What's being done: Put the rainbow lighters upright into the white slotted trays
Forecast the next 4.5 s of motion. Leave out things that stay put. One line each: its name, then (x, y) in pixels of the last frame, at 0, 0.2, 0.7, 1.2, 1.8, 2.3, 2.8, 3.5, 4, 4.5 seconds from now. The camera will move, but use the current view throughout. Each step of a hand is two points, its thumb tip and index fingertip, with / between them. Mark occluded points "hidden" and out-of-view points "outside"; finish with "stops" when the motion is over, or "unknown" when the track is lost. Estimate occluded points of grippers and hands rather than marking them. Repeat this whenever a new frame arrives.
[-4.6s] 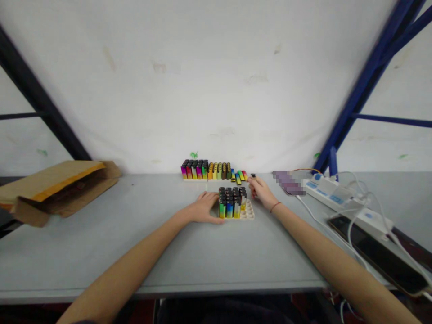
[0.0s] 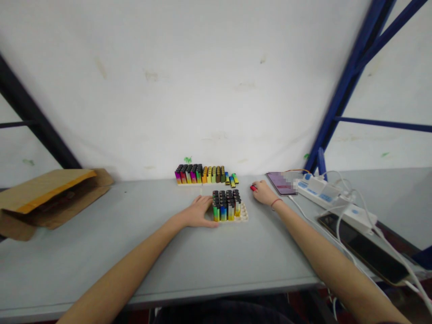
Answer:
red-yellow lighter: (254, 188) (252, 186) (250, 185) (250, 185) (249, 185) (250, 184) (253, 184) (249, 202) (238, 210) (238, 211)
right hand: (256, 192)/(252, 188) (252, 191)/(249, 188) (243, 182)/(246, 186) (246, 185)/(249, 191) (244, 183)/(248, 190) (244, 182)/(249, 189) (244, 181)/(249, 187) (244, 194)/(246, 200) (240, 209)/(241, 207) (243, 189)/(245, 192)

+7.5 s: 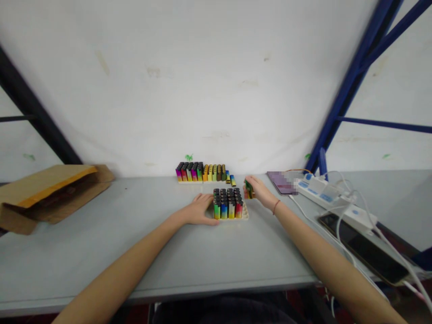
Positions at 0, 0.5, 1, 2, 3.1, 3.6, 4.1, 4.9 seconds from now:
white slotted tray of lighters: (230, 208) (230, 208) (230, 208) (230, 207) (229, 204) (229, 202) (226, 198) (223, 199)
red-yellow lighter: (239, 210) (239, 210) (239, 210) (238, 209) (236, 207) (236, 204) (232, 200) (229, 200)
green-yellow lighter: (249, 189) (245, 194) (246, 208) (246, 209) (243, 208) (243, 204) (239, 200) (236, 200)
blue-yellow lighter: (233, 180) (233, 180) (233, 180) (243, 185) (250, 187) (253, 186) (252, 186) (240, 189)
left hand: (219, 224)/(218, 199) (218, 224)/(219, 198) (219, 224)/(218, 198) (217, 224)/(218, 200) (220, 217)/(219, 195) (221, 214)/(218, 191) (218, 209)/(216, 189) (215, 209)/(215, 192)
right hand: (245, 175)/(246, 184) (242, 184)/(241, 191) (246, 204)/(242, 202) (246, 188)/(244, 186) (251, 181)/(248, 190) (254, 181)/(252, 188) (253, 180)/(251, 187) (236, 191)/(234, 192)

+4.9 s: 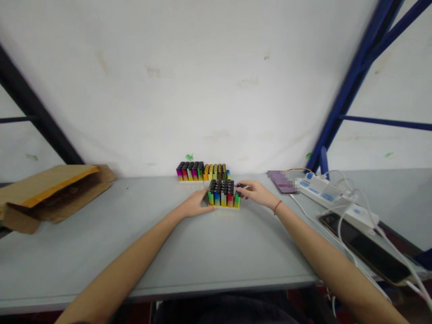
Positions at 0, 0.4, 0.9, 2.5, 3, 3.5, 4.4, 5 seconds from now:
blue-yellow lighter: (228, 173) (228, 173) (228, 173) hidden (247, 184) (248, 188) (251, 185) (246, 185)

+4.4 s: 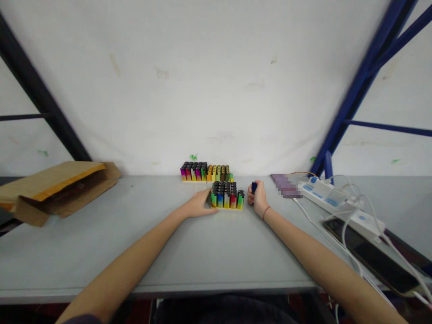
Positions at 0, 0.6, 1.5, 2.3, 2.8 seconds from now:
blue-yellow lighter: (254, 187) (249, 187) (241, 189) stops
right hand: (255, 181)/(253, 190) (245, 180)/(245, 183) (242, 188)/(238, 190) (240, 188)/(237, 190) (241, 191)/(234, 190)

